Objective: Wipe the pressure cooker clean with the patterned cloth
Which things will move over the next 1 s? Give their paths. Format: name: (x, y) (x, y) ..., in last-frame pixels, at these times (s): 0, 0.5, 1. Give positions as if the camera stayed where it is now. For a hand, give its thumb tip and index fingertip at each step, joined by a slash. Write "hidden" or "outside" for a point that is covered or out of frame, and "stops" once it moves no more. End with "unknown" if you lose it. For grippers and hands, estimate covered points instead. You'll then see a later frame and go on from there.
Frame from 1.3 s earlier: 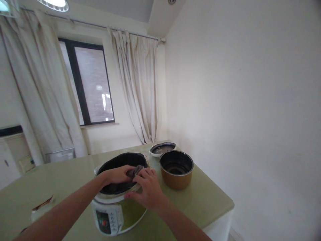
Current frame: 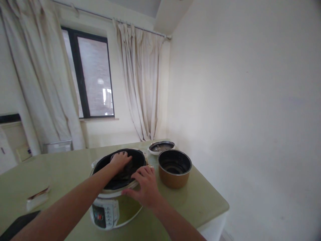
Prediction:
grey-purple patterned cloth: (125, 167) (130, 174) (140, 152)
left hand: (125, 166)/(131, 159) (133, 176)/(134, 178) (138, 150)/(139, 145)

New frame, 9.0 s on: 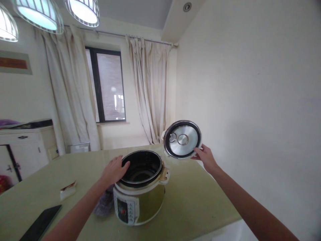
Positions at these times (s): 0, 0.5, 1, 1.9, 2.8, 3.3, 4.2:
pressure cooker lid: (182, 139) (167, 136) (149, 136) (138, 168) stops
left hand: (128, 161)/(125, 158) (144, 137)/(141, 133) (125, 115)/(137, 122) (117, 167)/(118, 160) (138, 201)/(112, 190) (138, 201)/(113, 191) (137, 200)/(115, 188)
right hand: (192, 149)/(193, 146) (178, 139)/(178, 137) (161, 138)/(160, 132) (156, 184)/(148, 171) (124, 156)/(136, 151) (130, 155)/(137, 146) (136, 155)/(136, 145)

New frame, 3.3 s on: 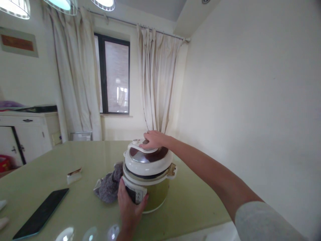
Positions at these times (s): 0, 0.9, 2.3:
right hand: (139, 147)/(145, 140) (144, 147)/(144, 139) (153, 148)/(142, 148)

